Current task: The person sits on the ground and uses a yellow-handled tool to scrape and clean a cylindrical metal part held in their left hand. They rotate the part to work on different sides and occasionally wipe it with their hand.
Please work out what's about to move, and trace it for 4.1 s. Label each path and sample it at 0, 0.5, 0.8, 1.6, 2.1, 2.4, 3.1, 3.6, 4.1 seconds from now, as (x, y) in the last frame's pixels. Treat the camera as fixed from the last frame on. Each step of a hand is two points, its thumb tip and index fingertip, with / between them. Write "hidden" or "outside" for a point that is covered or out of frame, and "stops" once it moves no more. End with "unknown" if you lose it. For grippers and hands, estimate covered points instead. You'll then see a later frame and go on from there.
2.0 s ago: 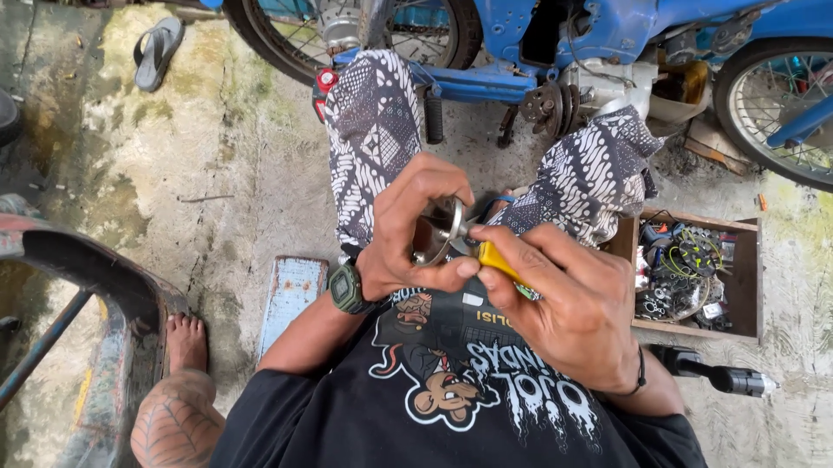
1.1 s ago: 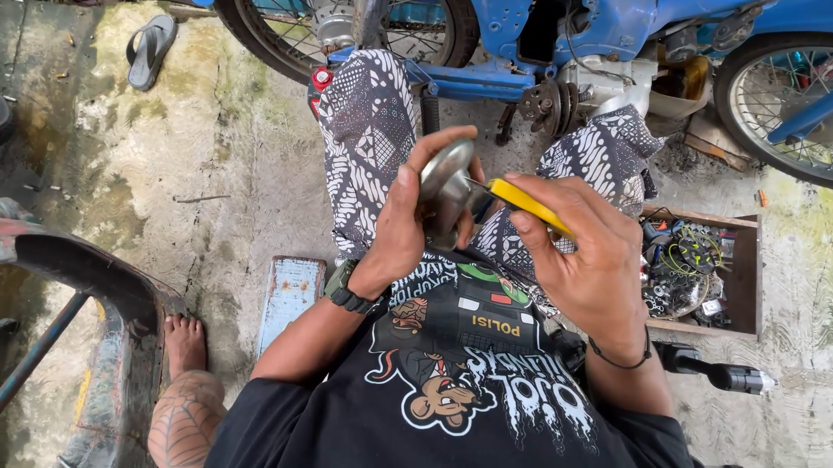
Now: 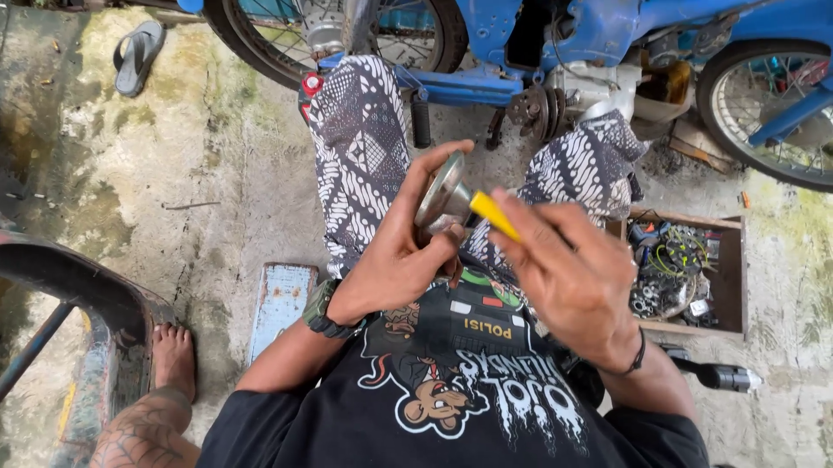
yellow utility knife: (497, 217) (494, 232) (485, 240) (490, 232) (476, 239) (493, 219) (495, 223) (487, 238) (495, 222)
left hand: (461, 230)/(469, 148) (466, 232)/(474, 157) (463, 234)/(478, 155) (464, 230)/(479, 155) (450, 238)/(474, 149) (459, 230)/(472, 148) (469, 229)/(479, 159) (477, 236)/(483, 170) (479, 230)/(480, 166)
right hand: (491, 243)/(504, 202) (490, 255)/(497, 216) (483, 267)/(489, 224) (487, 261)/(495, 215) (476, 263)/(478, 222) (487, 249)/(494, 212) (492, 248)/(503, 208) (488, 258)/(493, 219) (492, 249)/(501, 210)

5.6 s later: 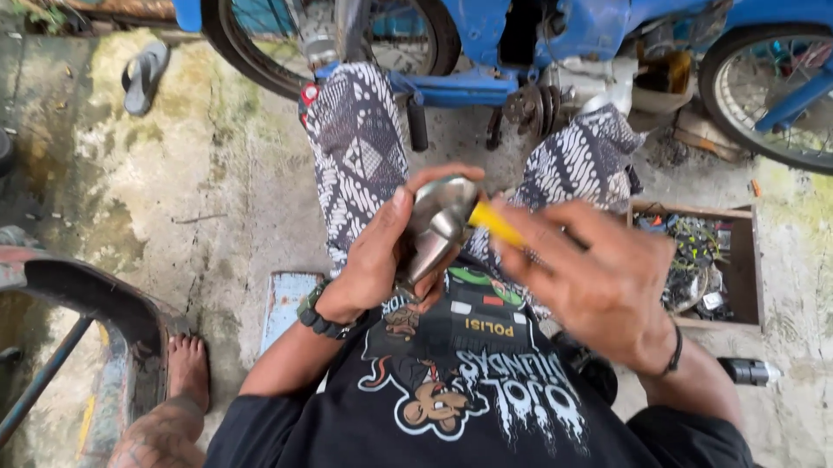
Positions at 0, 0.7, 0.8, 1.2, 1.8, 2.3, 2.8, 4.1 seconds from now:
silver metal part with round cup, stem and flange: (441, 224) (448, 224) (450, 221) (463, 194) (463, 138) (469, 85) (458, 89) (400, 128)
yellow utility knife: (501, 226) (506, 228) (516, 215) (537, 196) (545, 169) (544, 129) (535, 142) (555, 142)
left hand: (410, 190)/(481, 176) (420, 194)/(491, 182) (420, 190)/(487, 178) (430, 178)/(485, 140) (429, 101)/(488, 101) (439, 40)/(496, 45) (426, 44)/(484, 45) (387, 114)/(405, 88)
right hand: (493, 244)/(502, 209) (499, 247)/(504, 212) (505, 233)/(520, 195) (522, 213)/(529, 175) (529, 180)/(542, 150) (533, 145)/(544, 108) (524, 155)/(534, 123) (535, 141)/(560, 124)

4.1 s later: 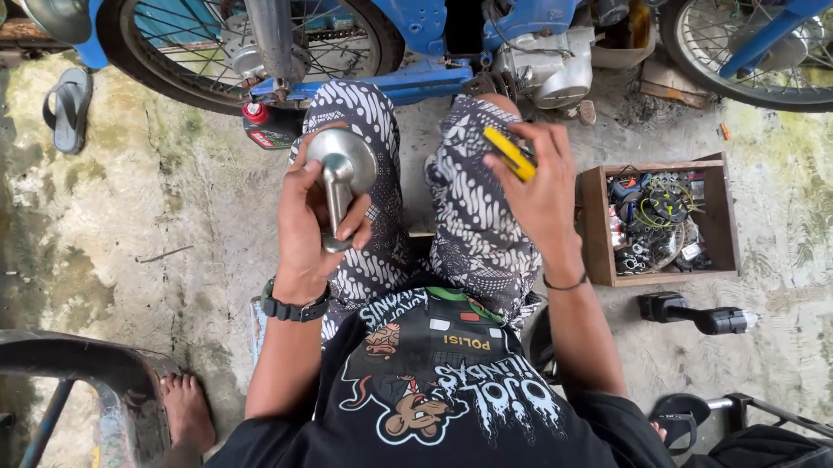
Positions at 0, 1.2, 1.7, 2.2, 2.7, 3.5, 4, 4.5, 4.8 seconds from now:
silver metal part with round cup, stem and flange: (338, 173) (420, 211) (427, 248) (418, 321) (396, 322) (381, 392) (372, 372) (376, 315) (373, 292)
yellow utility knife: (509, 152) (495, 207) (482, 232) (471, 303) (496, 343) (467, 379) (458, 362) (463, 316) (471, 306)
left hand: (320, 166)/(337, 127) (406, 215)/(422, 160) (406, 277)/(426, 185) (375, 336)/(408, 249) (356, 314)/(391, 274) (328, 367)/(363, 366) (319, 348)/(353, 348) (326, 284)/(360, 288) (331, 260)/(356, 267)
right hand: (488, 154)/(511, 133) (461, 234)/(477, 195) (456, 247)/(478, 220) (440, 315)/(463, 302) (478, 358)/(483, 316) (471, 400)/(473, 378) (461, 386)/(465, 359) (463, 341)/(467, 305) (464, 316)/(462, 274)

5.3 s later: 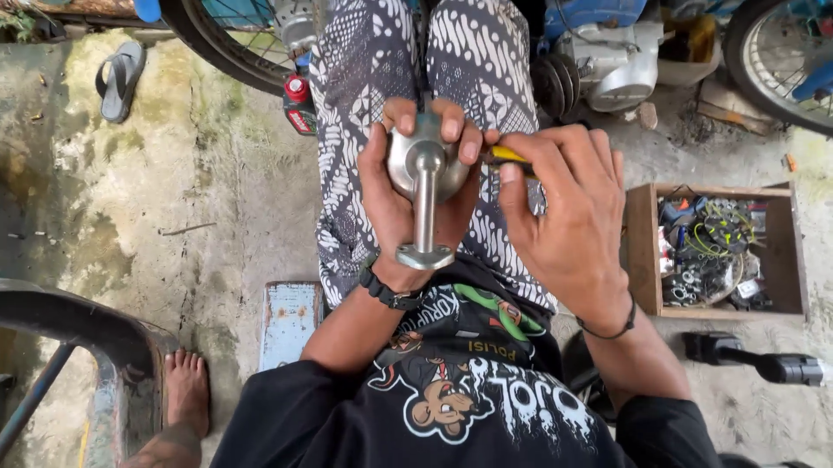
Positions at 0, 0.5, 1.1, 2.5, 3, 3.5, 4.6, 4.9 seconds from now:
silver metal part with round cup, stem and flange: (426, 170) (426, 159) (420, 157) (413, 146) (416, 148) (420, 156) (422, 153) (415, 150)
yellow utility knife: (510, 156) (491, 169) (493, 148) (472, 172) (477, 169) (486, 158) (492, 159) (482, 156)
left hand: (383, 125)/(411, 138) (382, 110)/(412, 130) (376, 109)/(407, 131) (374, 96)/(401, 118) (377, 94)/(406, 120) (383, 105)/(409, 123) (384, 104)/(414, 119) (375, 99)/(405, 115)
right hand: (508, 162)/(502, 140) (461, 185)/(491, 170) (468, 148)/(496, 146) (446, 171)/(471, 174) (450, 172)/(477, 168) (458, 166)/(489, 155) (460, 163)/(486, 153) (453, 164)/(484, 156)

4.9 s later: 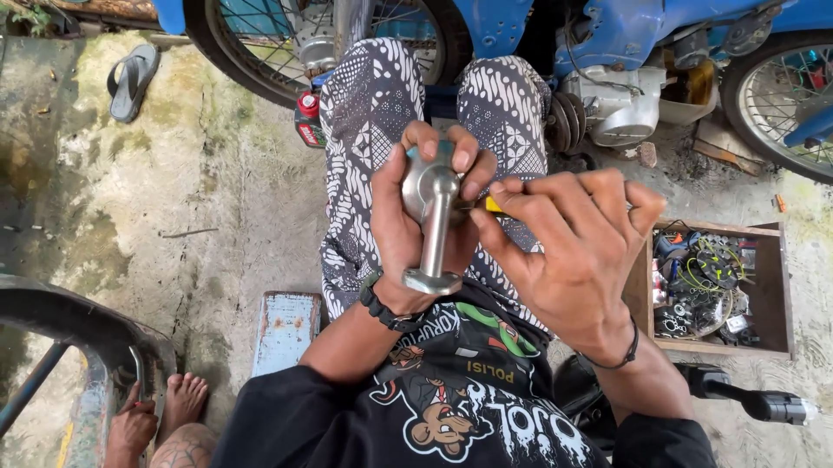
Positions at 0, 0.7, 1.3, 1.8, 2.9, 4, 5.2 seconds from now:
silver metal part with round cup, stem and flange: (437, 199) (440, 171) (438, 166) (446, 166) (447, 167) (457, 214) (557, 296)
yellow utility knife: (498, 205) (535, 205) (505, 171) (517, 171) (501, 188) (524, 225) (655, 299)
left hand: (403, 150)/(430, 166) (382, 136)/(433, 111) (397, 134)/(430, 98) (406, 134)/(438, 101) (407, 132)/(438, 98) (416, 181)/(452, 143) (529, 246)/(592, 203)
right hand: (471, 213)/(500, 204) (505, 204)/(513, 189) (478, 174)/(501, 169) (487, 166)/(512, 168) (473, 191)/(499, 188) (498, 224)/(521, 219) (625, 293)/(665, 291)

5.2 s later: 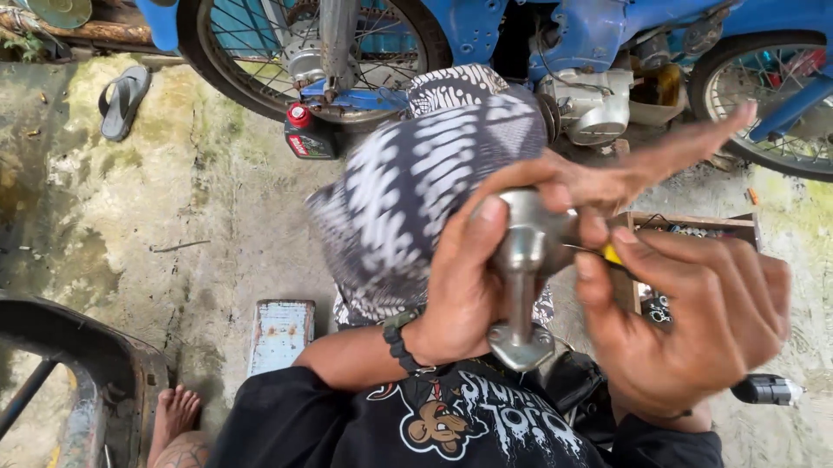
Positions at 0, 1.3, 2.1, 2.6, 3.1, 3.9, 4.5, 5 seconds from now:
silver metal part with round cup, stem and flange: (526, 254) (466, 152) (459, 153) (457, 151) (451, 154) (448, 158) (454, 156) (454, 156)
yellow utility knife: (616, 255) (524, 158) (509, 159) (510, 161) (495, 169) (507, 177) (509, 166) (500, 166)
left hand: (497, 207)/(552, 169) (438, 114)/(462, 116) (432, 117)/(452, 118) (427, 115)/(447, 117) (422, 122)/(437, 123) (417, 124)/(436, 118) (427, 121)/(454, 117) (426, 120)/(451, 123)
right hand: (588, 251)/(624, 248) (505, 149)/(520, 162) (489, 154)/(508, 165) (491, 155)/(508, 165) (475, 169)/(494, 181) (488, 162)/(497, 172) (486, 155)/(507, 167) (478, 160)/(499, 172)

